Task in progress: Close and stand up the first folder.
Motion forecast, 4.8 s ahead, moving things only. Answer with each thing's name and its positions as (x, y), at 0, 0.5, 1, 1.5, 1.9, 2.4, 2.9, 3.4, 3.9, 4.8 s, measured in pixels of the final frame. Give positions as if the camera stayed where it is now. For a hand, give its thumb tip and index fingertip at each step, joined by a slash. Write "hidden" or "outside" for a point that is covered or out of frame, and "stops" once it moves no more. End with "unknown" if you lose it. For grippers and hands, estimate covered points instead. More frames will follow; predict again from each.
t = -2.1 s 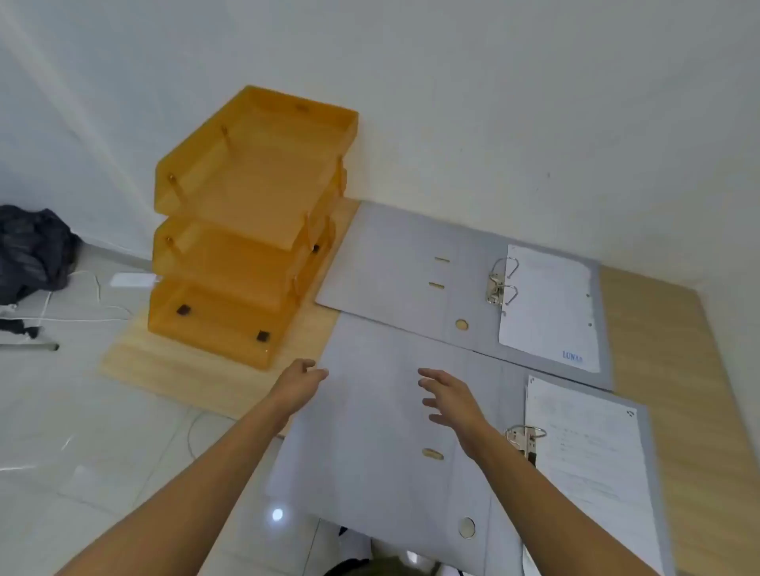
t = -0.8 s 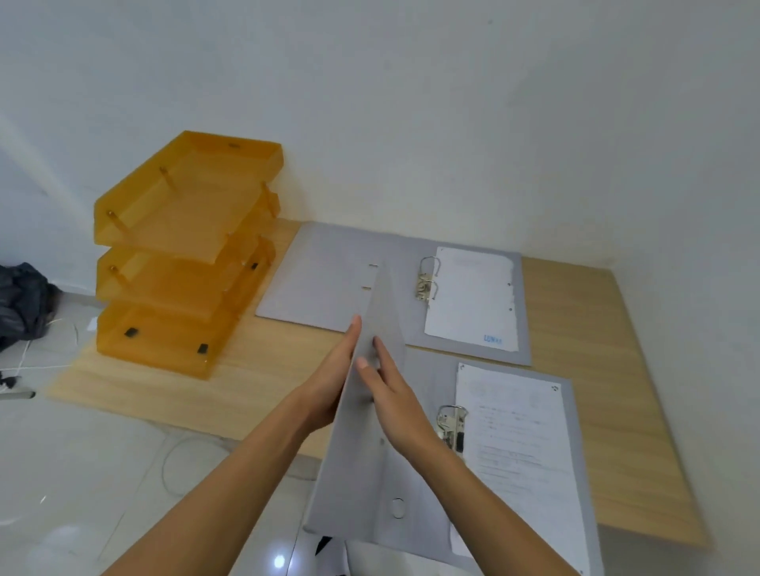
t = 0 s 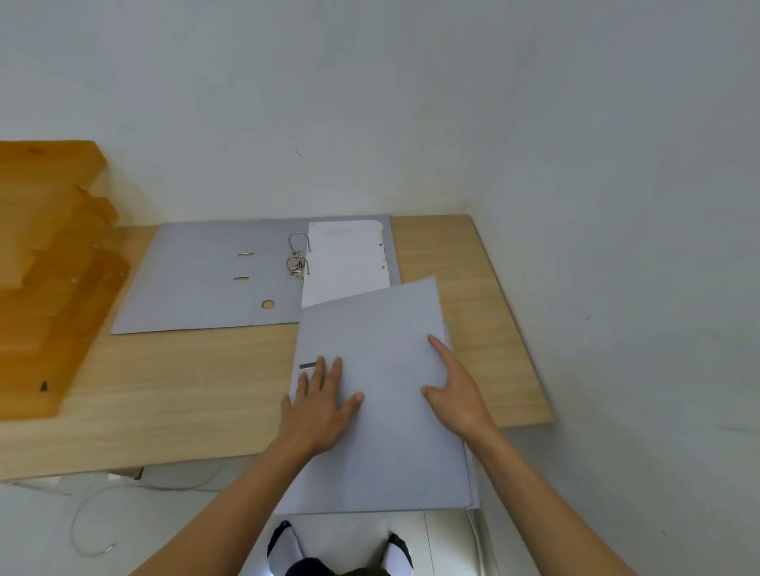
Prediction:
grey lever arch folder: (378, 401) (380, 412) (381, 416) (400, 418) (424, 374) (458, 261) (497, 256) (498, 229) (500, 213) (492, 226)
left hand: (359, 391)/(334, 355) (356, 419)/(305, 405) (361, 429)/(314, 419) (357, 369)/(393, 387) (439, 339)/(454, 343) (482, 311)/(470, 262) (504, 284)/(482, 228) (522, 244)/(495, 193) (510, 231)/(493, 192) (474, 231)/(473, 223)
right hand: (428, 391)/(431, 339) (433, 418)/(445, 376) (435, 429)/(444, 387) (430, 380)/(440, 367) (459, 334)/(463, 315) (482, 271)/(509, 228) (506, 271)/(517, 253) (529, 233)/(529, 231) (534, 223)/(533, 219) (512, 238)/(513, 227)

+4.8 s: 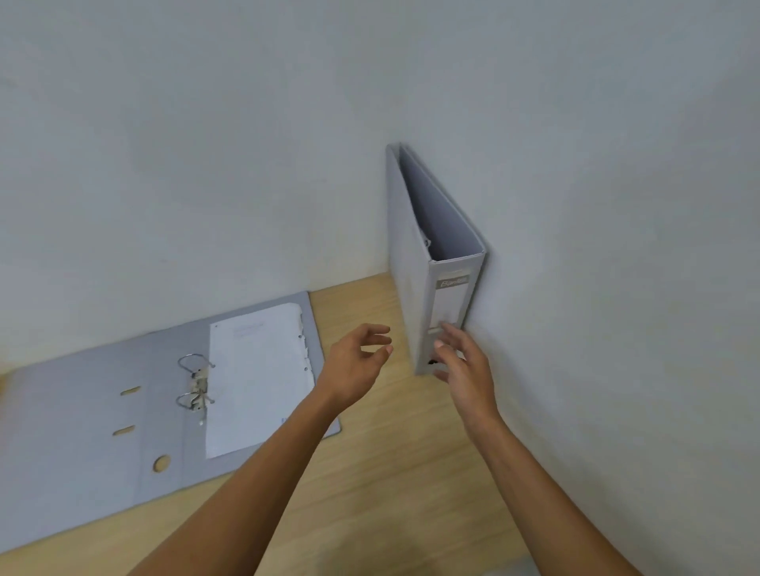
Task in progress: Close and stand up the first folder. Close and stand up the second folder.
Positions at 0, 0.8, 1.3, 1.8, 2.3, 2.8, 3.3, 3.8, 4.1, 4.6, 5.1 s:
grey lever arch folder: (160, 410) (160, 410) (160, 410) (182, 402) (146, 404) (157, 400) (241, 400) (257, 409) (253, 413) (247, 418) (259, 365)
left hand: (389, 344)/(389, 327) (57, 503)/(72, 490) outside outside outside (54, 426)/(73, 393) (154, 479)/(127, 457) (175, 500)/(138, 465) (190, 508)/(158, 473) (148, 444)/(197, 455) (232, 402)/(248, 380)
right hand: (438, 344)/(439, 322) (176, 448)/(181, 432) (82, 489)/(100, 460) (118, 474)/(135, 448) outside (22, 394)/(62, 383) (273, 420)/(277, 399) (301, 432)/(320, 392) (265, 454)/(291, 409) (219, 425)/(252, 410) (223, 353)/(228, 347)

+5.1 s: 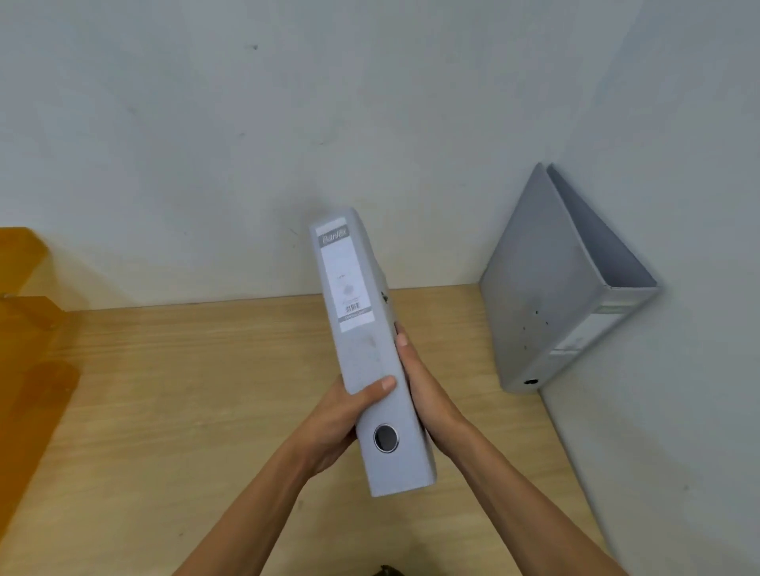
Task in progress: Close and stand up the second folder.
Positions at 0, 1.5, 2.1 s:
grey lever arch folder: (374, 350) (512, 291) (508, 287)
left hand: (394, 383)/(395, 364) (532, 363)/(488, 298) (526, 362)/(485, 297)
right hand: (392, 334)/(375, 329) (548, 349)/(555, 342) (545, 346)/(543, 352)

